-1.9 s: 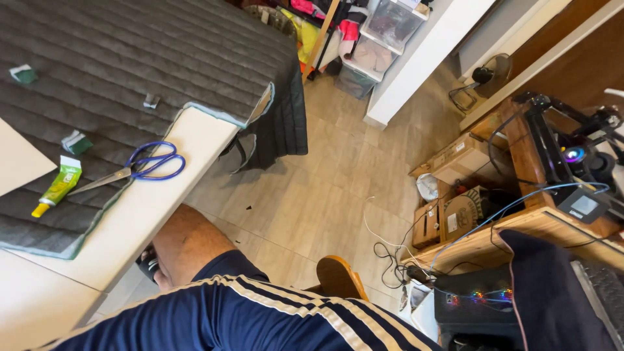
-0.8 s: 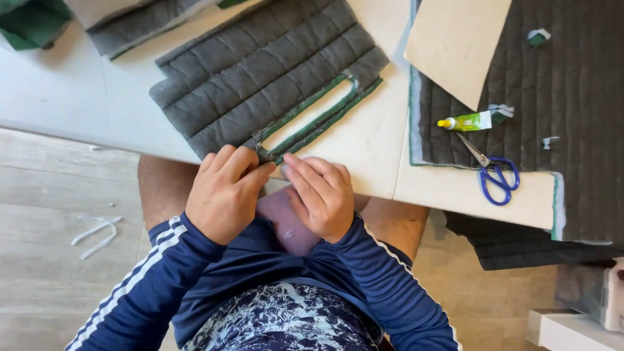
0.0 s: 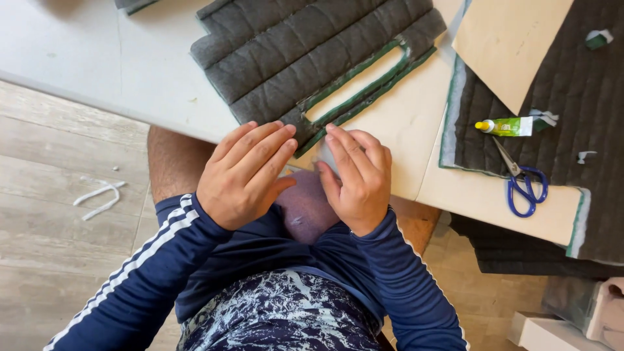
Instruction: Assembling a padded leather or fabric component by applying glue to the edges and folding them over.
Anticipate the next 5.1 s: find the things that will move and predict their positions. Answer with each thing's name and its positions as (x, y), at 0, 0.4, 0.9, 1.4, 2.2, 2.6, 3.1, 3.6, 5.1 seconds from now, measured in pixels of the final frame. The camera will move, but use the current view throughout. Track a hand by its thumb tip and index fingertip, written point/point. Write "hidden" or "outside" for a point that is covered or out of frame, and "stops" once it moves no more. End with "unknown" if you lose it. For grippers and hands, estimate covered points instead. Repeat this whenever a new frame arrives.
left hand: (299, 178)/(297, 142) (303, 182)/(296, 154) (320, 207)/(322, 164) (313, 188)/(313, 149) (309, 182)/(313, 151) (309, 180)/(315, 152) (308, 180)/(316, 154) (304, 176)/(310, 155) (307, 181)/(310, 150)
right hand: (318, 158)/(326, 135) (321, 155)/(327, 135) (321, 155)/(328, 135) (335, 164)/(342, 145) (325, 169)/(339, 131) (344, 161)/(358, 118) (354, 154)/(362, 109) (364, 156)/(401, 76) (367, 129)/(365, 117)

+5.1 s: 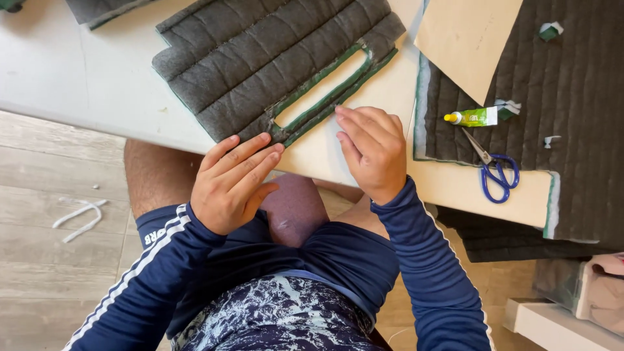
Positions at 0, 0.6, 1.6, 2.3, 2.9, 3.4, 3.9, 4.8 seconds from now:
left hand: (281, 183)/(282, 153) (280, 183)/(282, 153) (271, 195)/(270, 169) (270, 193)/(270, 155) (245, 207)/(230, 192) (221, 208)/(234, 202) (291, 240)/(282, 227) (288, 223)/(302, 227)
right hand: (337, 129)/(335, 117) (361, 117)/(351, 110) (323, 146)/(317, 125) (321, 143)/(318, 125) (360, 140)/(359, 123) (350, 167)/(349, 157) (337, 199)/(338, 201) (331, 208)/(339, 209)

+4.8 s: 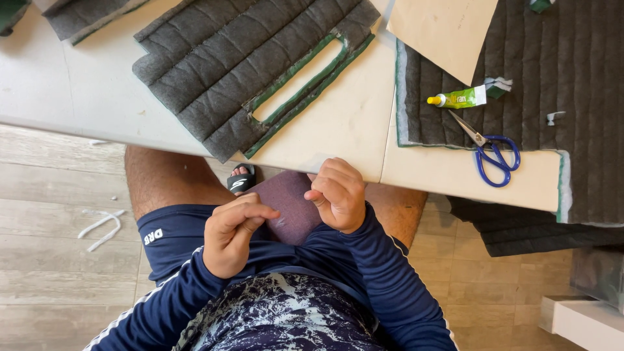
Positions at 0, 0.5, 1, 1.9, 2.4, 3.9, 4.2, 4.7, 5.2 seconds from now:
left hand: (263, 211)/(278, 216) (291, 226)/(295, 218) (275, 218)/(285, 225) (276, 213)/(285, 198) (277, 218)/(287, 206) (275, 218)/(285, 211) (251, 201)/(264, 193) (269, 207)/(277, 201) (278, 217)/(275, 197)
right hand: (303, 194)/(316, 197) (297, 185)/(306, 187) (308, 189)/(319, 198) (288, 189)/(286, 197) (297, 198)/(299, 204) (291, 196)/(296, 203) (300, 197)/(301, 207) (284, 205)/(289, 214) (292, 206)/(296, 216)

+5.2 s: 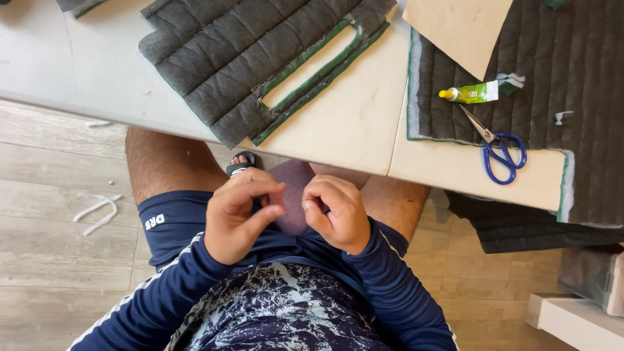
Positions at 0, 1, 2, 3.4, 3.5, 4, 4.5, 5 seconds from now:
left hand: (287, 206)/(286, 186) (261, 175)/(262, 196) (293, 213)/(298, 214) (316, 94)/(332, 71) (320, 89)/(331, 71) (320, 91)/(335, 73) (324, 89)/(328, 82) (328, 91)/(332, 78)
right hand: (303, 196)/(305, 205) (294, 198)/(297, 194) (338, 158)/(339, 150) (327, 102)/(336, 85) (329, 101)/(337, 85) (332, 94)/(337, 87) (321, 100)/(325, 83) (323, 102)/(323, 84)

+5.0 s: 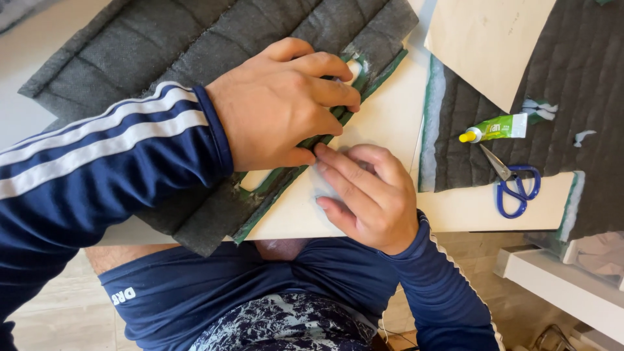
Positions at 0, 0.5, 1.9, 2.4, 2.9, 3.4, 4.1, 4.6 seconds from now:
left hand: (322, 155)/(326, 134) (317, 157)/(327, 135) (269, 227)/(251, 224) (250, 242)/(254, 224) (243, 240)/(245, 232) (247, 243)/(243, 223) (244, 244)/(253, 226) (135, 301)/(168, 271)
right hand: (320, 198)/(318, 162) (329, 193)/(326, 157) (304, 245)/(295, 219) (283, 245)/(278, 227) (287, 254)/(289, 235) (279, 241)/(281, 222) (305, 209)/(306, 189) (321, 229)/(325, 206)

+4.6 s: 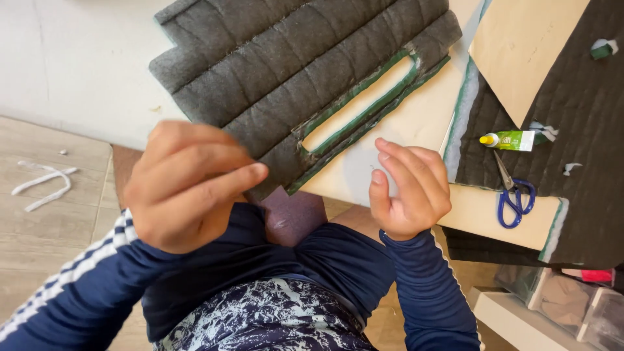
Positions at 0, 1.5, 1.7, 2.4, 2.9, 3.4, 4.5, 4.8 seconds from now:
quilted gray and green fabric panel with slot: (307, 66) (330, 64) (346, 107) (323, 210) (329, 194) (406, 90) (357, 93) (357, 93)
left hand: (243, 177)/(263, 167) (309, 222)/(316, 202) (340, 304)/(347, 273) (191, 217)/(186, 203) (182, 170)/(173, 184) unknown
right hand: (380, 171)/(380, 158) (437, 168)/(471, 85) (395, 198)/(460, 140) (537, 198)/(523, 180) (529, 174)/(516, 169) (597, 145)/(575, 130) (363, 251)/(368, 248) (368, 271)/(370, 272)

